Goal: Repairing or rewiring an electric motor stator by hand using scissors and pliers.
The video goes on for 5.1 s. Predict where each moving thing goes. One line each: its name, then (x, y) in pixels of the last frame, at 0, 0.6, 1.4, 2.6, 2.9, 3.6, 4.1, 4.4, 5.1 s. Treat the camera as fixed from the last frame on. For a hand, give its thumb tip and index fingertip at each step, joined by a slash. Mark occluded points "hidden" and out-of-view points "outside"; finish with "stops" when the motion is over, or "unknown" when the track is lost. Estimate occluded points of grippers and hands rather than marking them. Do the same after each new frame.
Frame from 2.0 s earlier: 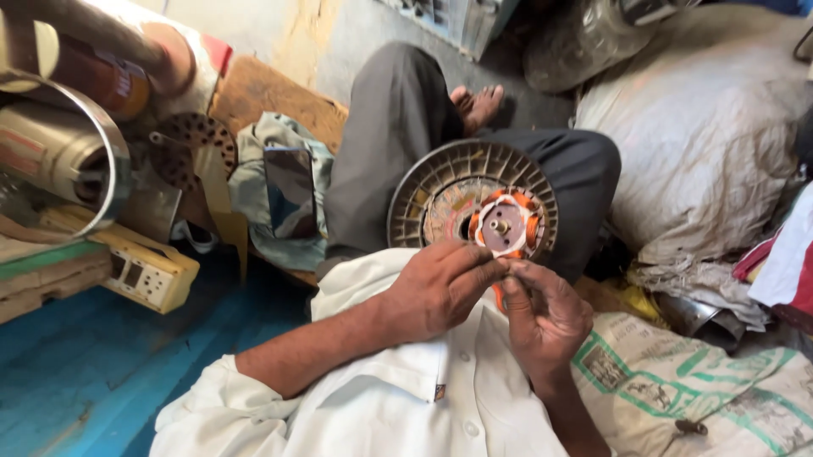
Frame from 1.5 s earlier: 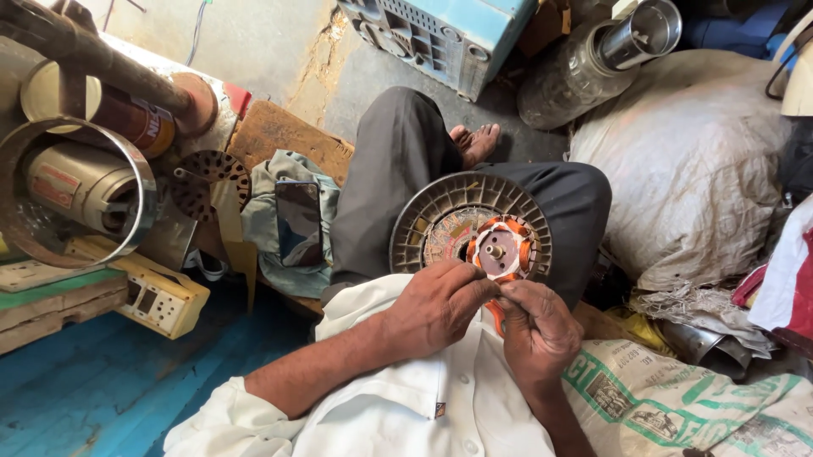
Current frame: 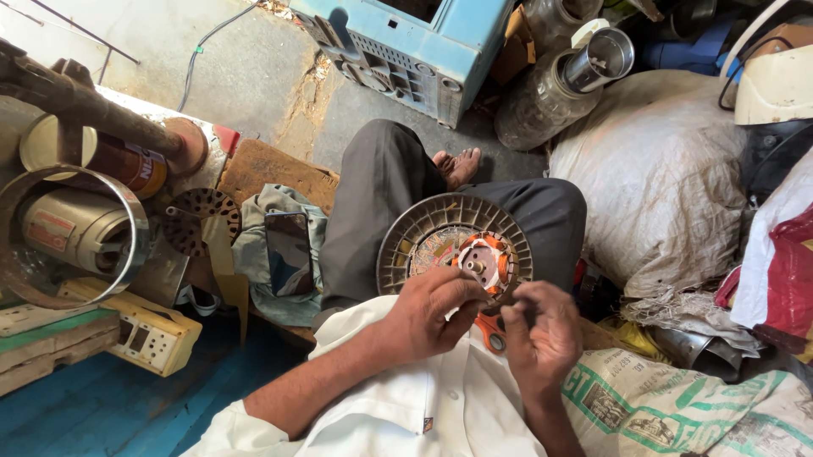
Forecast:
copper-wound motor stator: (483, 264) (486, 272) (475, 281) (476, 267) stops
small insulation paper piece: (493, 301) (474, 282) (477, 287) (457, 271) (466, 273) (472, 274) stops
left hand: (476, 310)/(480, 298) (465, 289)/(471, 280) (471, 293)/(471, 279) (454, 273)/(451, 266) (461, 274)/(454, 266) (467, 276)/(464, 266) (468, 279)/(460, 273) (473, 275)/(467, 265) (470, 282)/(457, 274)
right hand: (508, 308)/(525, 292) (468, 319)/(512, 233) (458, 321)/(491, 238) (455, 320)/(492, 233) (454, 314)/(493, 230) (451, 300)/(491, 230) (452, 301)/(493, 230) (452, 298)/(491, 229) (448, 318)/(488, 235)

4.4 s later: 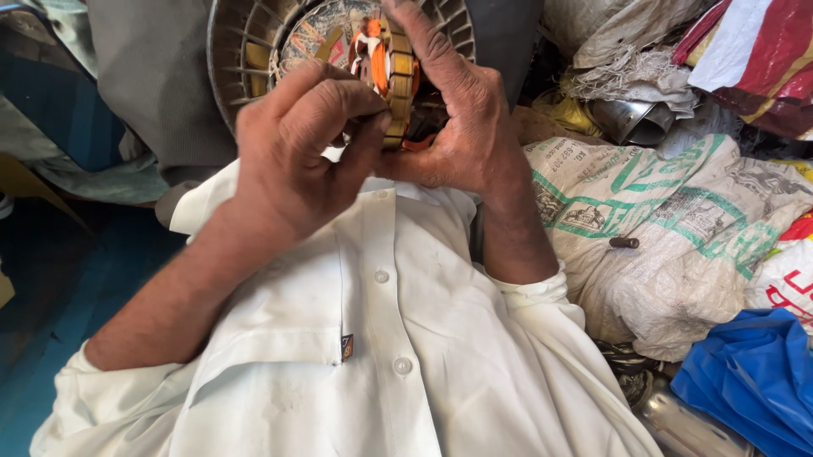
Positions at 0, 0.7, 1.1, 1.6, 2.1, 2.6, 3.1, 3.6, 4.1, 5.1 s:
orange-handled scissors: (417, 143) (417, 143) (417, 143) (417, 143) (417, 143) (416, 154) (410, 161) stops
left hand: (383, 112)/(369, 98) (380, 122)/(355, 110) (165, 49)/(172, 55) (231, 69)/(233, 56) (241, 78)/(234, 60) (233, 67)/(239, 49) (245, 77)/(252, 43) (241, 67)/(241, 45) (234, 69)/(235, 54) (237, 114)/(268, 99)
right hand: (356, 154)/(403, 6) (358, 183)/(397, 19) (392, 167)/(421, 7) (395, 173)/(432, 5) (437, 189)/(483, 46) (417, 184)/(429, 138) (419, 167)/(407, 141) (421, 169)/(407, 139) (427, 169)/(411, 142) (429, 172)/(409, 141)

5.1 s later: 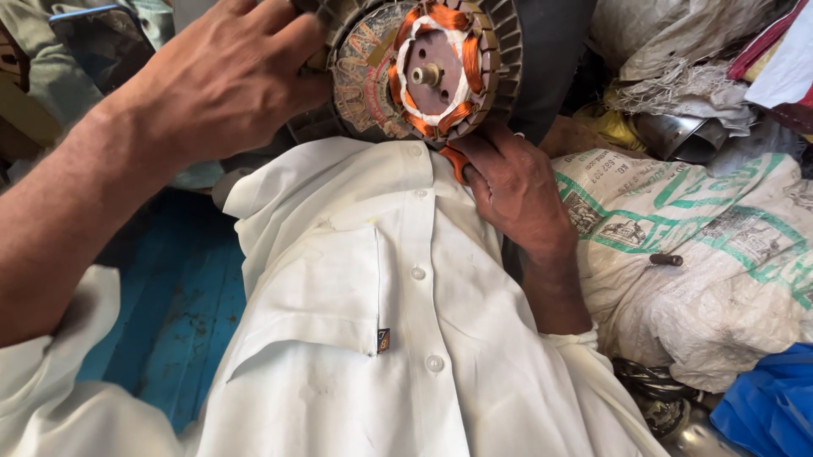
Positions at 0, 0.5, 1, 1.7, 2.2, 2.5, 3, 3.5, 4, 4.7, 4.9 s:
copper-wound motor stator: (441, 71) (441, 71) (441, 71) (441, 71) (441, 71) (441, 71) (441, 71) (441, 71) (441, 71) (419, 65) (417, 66)
orange-handled scissors: (453, 159) (454, 157) (461, 163) (416, 185) (421, 183) (449, 169) (464, 154) stops
small insulation paper piece: hidden hidden hidden (397, 129) (403, 135) (392, 125) (462, 166) (481, 168) (483, 157) (394, 78) (395, 87)
left hand: (296, 97)/(325, 85) (299, 99)/(327, 89) (320, 102)/(330, 89) (390, 136)/(360, 94) (395, 138)/(357, 93) (372, 134)/(365, 91) (444, 197)/(466, 178) (460, 178)/(486, 147) (470, 163)/(477, 144) (376, 78)/(377, 62) (378, 83)/(380, 70)
right hand: (471, 167)/(455, 134) (471, 170)/(453, 134) (477, 174)/(460, 140) (407, 228)/(419, 153) (419, 210)/(420, 157) (458, 193)/(462, 162) (474, 179)/(479, 158) (484, 178)/(493, 161) (497, 156)/(506, 141) (396, 165)/outside (427, 136)/outside

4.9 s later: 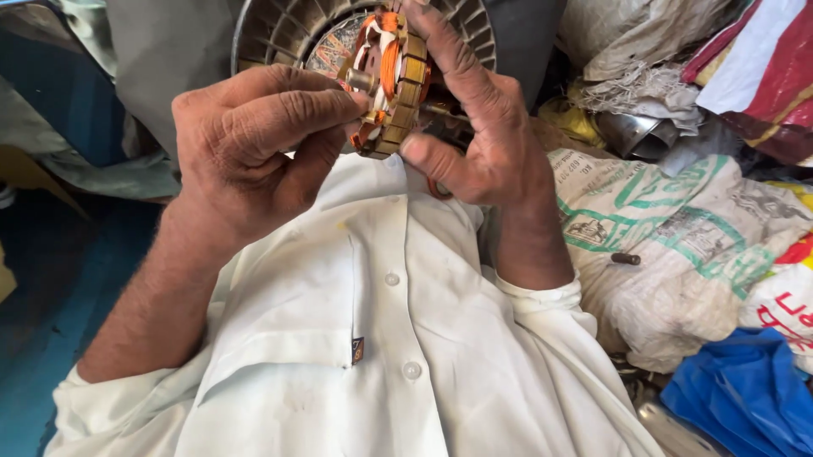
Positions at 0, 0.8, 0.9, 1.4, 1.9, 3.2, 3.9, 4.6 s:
copper-wound motor stator: (389, 84) (388, 102) (384, 97) (385, 93) (388, 89) (394, 89) (435, 81) (451, 86)
small insulation paper piece: (368, 116) (346, 112) (340, 110) (354, 117) (367, 111) hidden (383, 106) (499, 67)
left hand: (351, 110)/(352, 100) (329, 120)/(329, 111) (325, 111)/(323, 106) (335, 115)/(337, 110) (357, 154)/(369, 120) (374, 157)/(384, 133) (352, 98)/(349, 83) (475, 101)/(492, 82)
right hand: (401, 160)/(431, 18) (407, 161)/(416, 48) (402, 162)/(415, 45) (410, 135)/(413, 43) (410, 131)/(412, 41) (416, 131)/(420, 36) (506, 66)/(445, 10) (512, 67)/(452, 12)

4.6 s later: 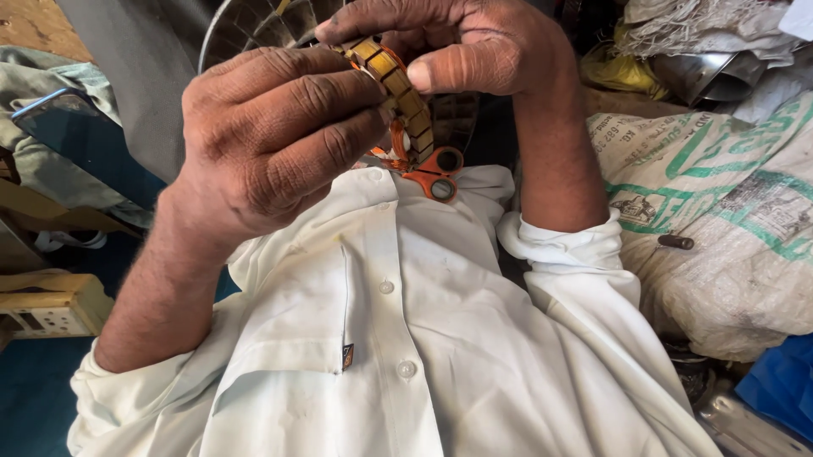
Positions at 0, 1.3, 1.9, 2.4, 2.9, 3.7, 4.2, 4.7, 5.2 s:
copper-wound motor stator: (394, 99) (402, 100) (399, 107) (401, 137) (391, 115) (352, 118) (346, 137) (358, 118) (358, 118)
orange-handled scissors: (429, 173) (429, 173) (429, 173) (429, 173) (429, 173) (429, 173) (429, 173) (410, 184) (417, 227)
small insulation paper piece: hidden hidden hidden hidden hidden hidden (192, 122) (242, 132) (309, 206)
left hand: (370, 135)/(375, 116) (371, 137)/(385, 115) (381, 146)/(380, 122) (388, 101)/(401, 93) unknown
right hand: (419, 83)/(348, 35) (422, 85)/(355, 38) (418, 94)/(352, 40) (417, 86)/(403, 64) (422, 73)/(413, 65) (383, 182)/(335, 52) (375, 211)/(350, 80) (405, 198)/(396, 184) (410, 259)/(396, 211)

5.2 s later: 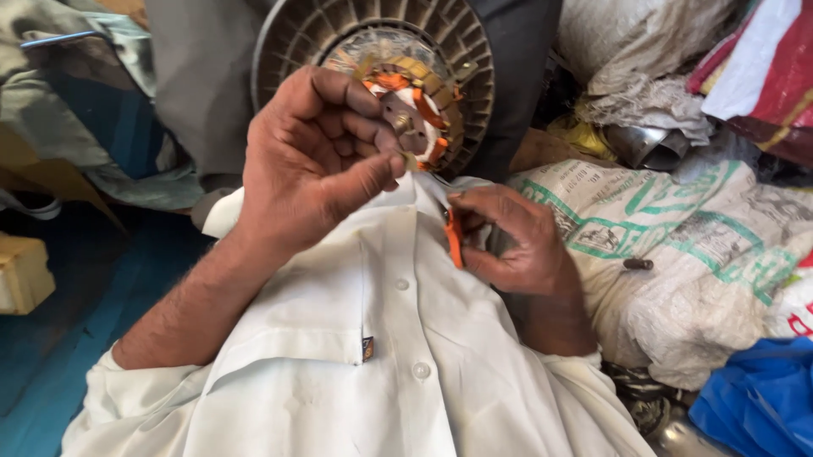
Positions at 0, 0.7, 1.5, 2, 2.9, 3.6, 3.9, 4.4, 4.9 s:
copper-wound motor stator: (413, 112) (413, 112) (413, 112) (413, 112) (413, 112) (408, 97) stops
orange-handled scissors: (450, 222) (432, 213) (489, 158) stops
small insulation paper piece: (408, 160) (422, 165) (465, 208) (467, 189) (448, 192) (372, 137) (388, 112) (408, 115) (409, 109)
left hand: (394, 157)/(364, 118) (415, 171)/(391, 129) (442, 238)/(475, 213) (445, 200)/(475, 173) (430, 191)/(441, 181) (359, 132)/(356, 126) (373, 115)/(379, 97) (398, 116)/(387, 109) (390, 109)/(387, 102)
right hand: (452, 243)/(452, 194) (436, 237)/(432, 189) (477, 211)/(481, 188) (465, 207)/(481, 183) (456, 192)/(494, 139) (418, 186)/(425, 20) (409, 184)/(420, 15) stops

